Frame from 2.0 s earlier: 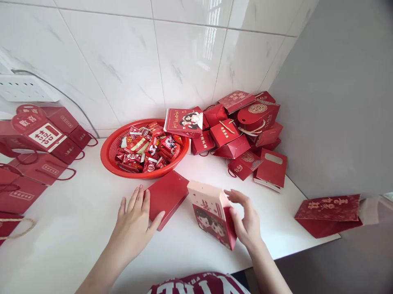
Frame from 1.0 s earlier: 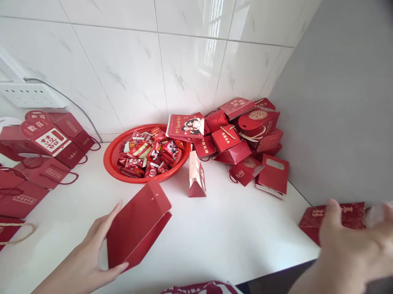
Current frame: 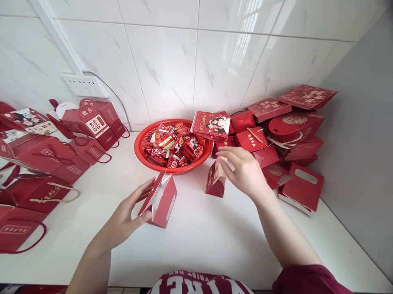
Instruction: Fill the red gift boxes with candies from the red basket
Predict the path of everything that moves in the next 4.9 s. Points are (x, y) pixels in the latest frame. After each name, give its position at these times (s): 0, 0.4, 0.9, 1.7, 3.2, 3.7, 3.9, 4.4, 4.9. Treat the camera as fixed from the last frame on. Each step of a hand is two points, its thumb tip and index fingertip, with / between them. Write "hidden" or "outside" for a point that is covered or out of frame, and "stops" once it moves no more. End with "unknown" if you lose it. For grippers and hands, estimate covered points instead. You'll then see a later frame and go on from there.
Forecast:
plain red gift box with oval window: (161, 200) (175, 202) (178, 204) (176, 200) (181, 193) stops
red and white wrapped candy: hidden hidden hidden hidden (176, 159) (177, 185) (178, 188) (180, 194) (180, 194)
left hand: (152, 208)/(154, 180) (170, 180)/(175, 186) (179, 190)/(182, 186) (164, 189)/(176, 179) (176, 162)/(168, 164) (175, 186)/(178, 182) (175, 192)/(181, 185) (174, 163)/(176, 168) (172, 162)/(170, 165)
right hand: (222, 160)/(216, 156) (187, 196)/(179, 188) (188, 187)/(188, 194) (196, 187)/(179, 182) (210, 171)/(204, 172) (208, 171)/(203, 174) (205, 174)/(202, 179) (198, 169)/(191, 173) (203, 163)/(200, 169)

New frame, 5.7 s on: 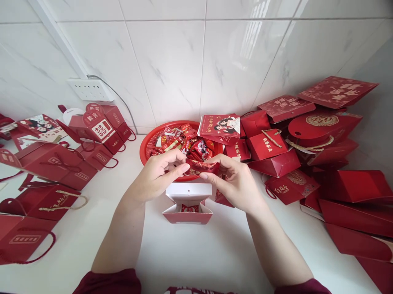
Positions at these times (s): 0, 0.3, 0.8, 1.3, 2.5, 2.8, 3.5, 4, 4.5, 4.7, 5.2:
plain red gift box with oval window: (189, 206) (189, 206) (189, 206) (182, 210) (180, 205) (180, 205) (179, 202) (180, 202) (189, 202) (190, 205) (191, 212)
red wrapped candy: (198, 167) (198, 167) (203, 178) (185, 202) hidden hidden hidden hidden hidden hidden hidden
small orange-red wrapped candy: hidden hidden hidden hidden hidden hidden hidden (168, 143) (171, 138) (192, 182) hidden
left hand: (189, 165)/(185, 170) (185, 166)/(186, 165) (187, 173)/(193, 170) (170, 154)/(172, 154) unknown
right hand: (202, 173)/(203, 169) (201, 174)/(200, 168) (200, 180)/(204, 176) (195, 200)/(187, 195) (197, 202)/(181, 197) (197, 201)/(180, 194) (195, 198)/(183, 193) (196, 198)/(182, 192) (204, 186)/(200, 190) (216, 178)/(208, 178) (212, 188)/(206, 182)

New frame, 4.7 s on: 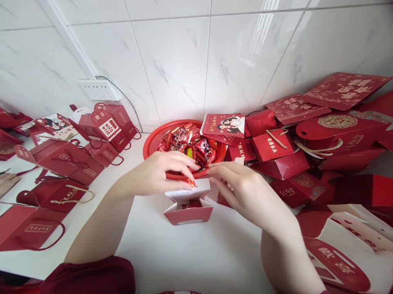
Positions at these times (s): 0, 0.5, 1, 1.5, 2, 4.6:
plain red gift box with oval window: (189, 205) (189, 212) (189, 227) (189, 217) (185, 202) (133, 128)
red and cream cartoon couple gift box: (230, 184) (230, 184) (230, 184) (230, 184) (230, 184) (224, 176)
left hand: (192, 184)/(194, 182) (183, 206)/(186, 176) (168, 256)/(196, 215) (181, 202)/(187, 200) (186, 199)/(184, 189) (132, 120)/(131, 123)
right hand: (216, 179)/(208, 179) (212, 189)/(206, 182) (203, 219)/(212, 219) (206, 203)/(199, 211) (200, 190)/(188, 190) (227, 175)/(217, 175)

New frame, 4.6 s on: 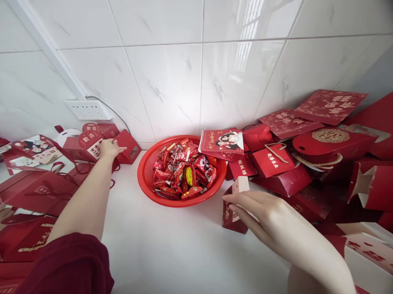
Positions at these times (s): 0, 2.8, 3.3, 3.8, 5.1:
red and cream cartoon couple gift box: (236, 206) (217, 282) (194, 266) hidden (192, 284)
left hand: (126, 140)/(126, 143) (201, 250)/(221, 242) (181, 235)/(191, 229) unknown
right hand: (239, 205)/(227, 203) outside/(344, 275) unknown

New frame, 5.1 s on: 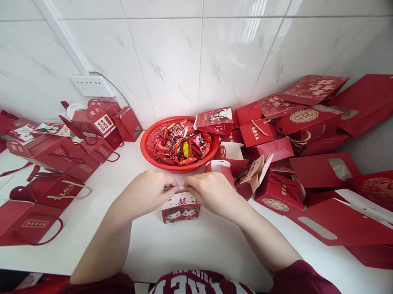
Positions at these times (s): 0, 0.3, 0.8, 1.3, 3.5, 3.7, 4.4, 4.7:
red and cream cartoon couple gift box: (181, 207) (182, 197) (183, 192) (181, 192) (185, 187) (184, 187) stops
left hand: (179, 188)/(168, 200) (177, 174)/(173, 182) (179, 171)/(171, 181) (179, 169)/(168, 180) (176, 147)/(169, 148) (174, 148)/(167, 149) (173, 171)/(173, 176) (177, 175)/(173, 180)
right hand: (189, 187)/(194, 193) (190, 183)/(184, 180) (186, 178)/(186, 178) (187, 197)/(177, 173) (190, 183)/(184, 173) (189, 183)/(185, 173) (191, 185)/(181, 174) (188, 185)/(182, 176)

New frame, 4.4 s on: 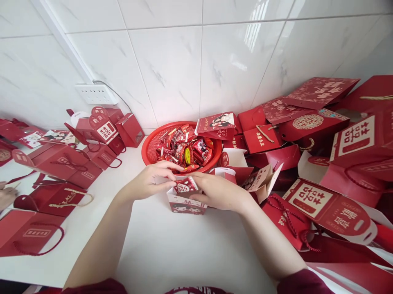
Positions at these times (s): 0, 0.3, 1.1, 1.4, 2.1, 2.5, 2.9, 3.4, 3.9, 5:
red and cream cartoon couple gift box: (187, 200) (187, 199) (181, 195) stops
flat red box with wedding couple picture: (216, 123) (216, 123) (216, 123) (216, 123) (216, 123) (216, 123) (216, 123) (216, 123) (216, 123) (231, 96)
small red double-happiness gift box: hidden hidden (373, 196) (326, 210) (351, 175) (270, 101) (269, 110) stops
left hand: (174, 181)/(174, 185) (178, 184)/(174, 189) (189, 182)/(193, 176) (259, 222)/(265, 189) (296, 131)/(300, 135) (244, 118)/(248, 104) (193, 146)/(196, 138) (188, 140)/(186, 141) (202, 127)/(199, 126) (241, 103)/(233, 103)
right hand: (192, 195)/(182, 183) (189, 195)/(184, 185) (247, 220)/(232, 204) unknown

